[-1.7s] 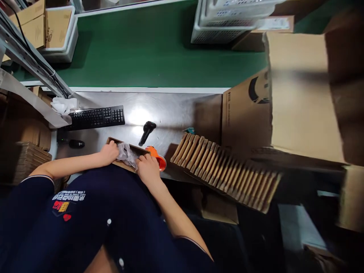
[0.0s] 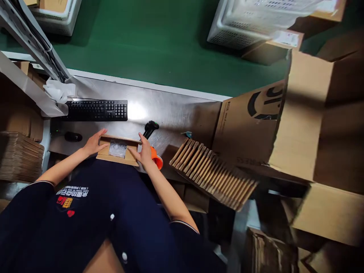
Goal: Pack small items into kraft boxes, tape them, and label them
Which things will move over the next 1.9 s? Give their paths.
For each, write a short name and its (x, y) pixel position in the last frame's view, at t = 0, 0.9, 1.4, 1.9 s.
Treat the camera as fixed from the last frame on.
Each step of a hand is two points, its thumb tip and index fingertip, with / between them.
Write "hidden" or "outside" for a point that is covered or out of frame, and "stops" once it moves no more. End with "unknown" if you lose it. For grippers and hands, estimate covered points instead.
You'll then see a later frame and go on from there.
orange tape dispenser: (156, 159) (152, 159) (131, 151) (124, 154)
left hand: (106, 145)/(105, 129) (108, 141)/(106, 134) (111, 143)/(114, 135) (114, 141)/(112, 146)
right hand: (131, 148)/(137, 135) (144, 164)/(151, 163) (132, 162)/(134, 160) (124, 163)/(128, 162)

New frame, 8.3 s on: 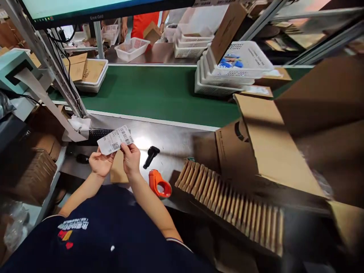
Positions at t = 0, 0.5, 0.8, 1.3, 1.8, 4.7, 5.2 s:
small kraft box: (119, 168) (119, 168) (119, 168) (116, 164) (127, 168) hidden hidden
white shipping label: (115, 140) (119, 156) (121, 167) (120, 165) (122, 160) hidden hidden
black frame in clear plastic bag: hidden hidden hidden hidden hidden (156, 138) (111, 150)
left hand: (101, 150)/(104, 144) (113, 152)/(110, 153) (116, 167)/(113, 169) (128, 164)/(126, 162) (119, 179)/(122, 178) (151, 140)/(146, 139) (105, 153)/(106, 149)

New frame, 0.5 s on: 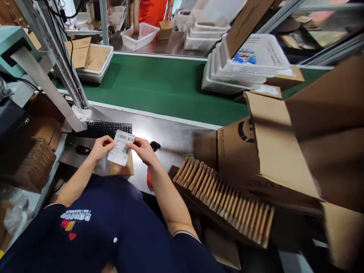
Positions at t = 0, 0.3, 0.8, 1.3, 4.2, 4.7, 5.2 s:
small kraft box: (122, 165) (122, 165) (118, 156) (130, 161) hidden hidden hidden
white shipping label: (121, 148) (121, 159) (121, 158) (123, 153) hidden hidden hidden
black frame in clear plastic bag: hidden hidden hidden hidden (161, 132) (112, 142) (114, 155)
left hand: (115, 144)/(112, 145) (116, 158)/(114, 161) (128, 157)/(127, 155) (119, 170)/(122, 170) (156, 133)/(150, 133) (106, 144)/(107, 141) (99, 166)/(98, 169)

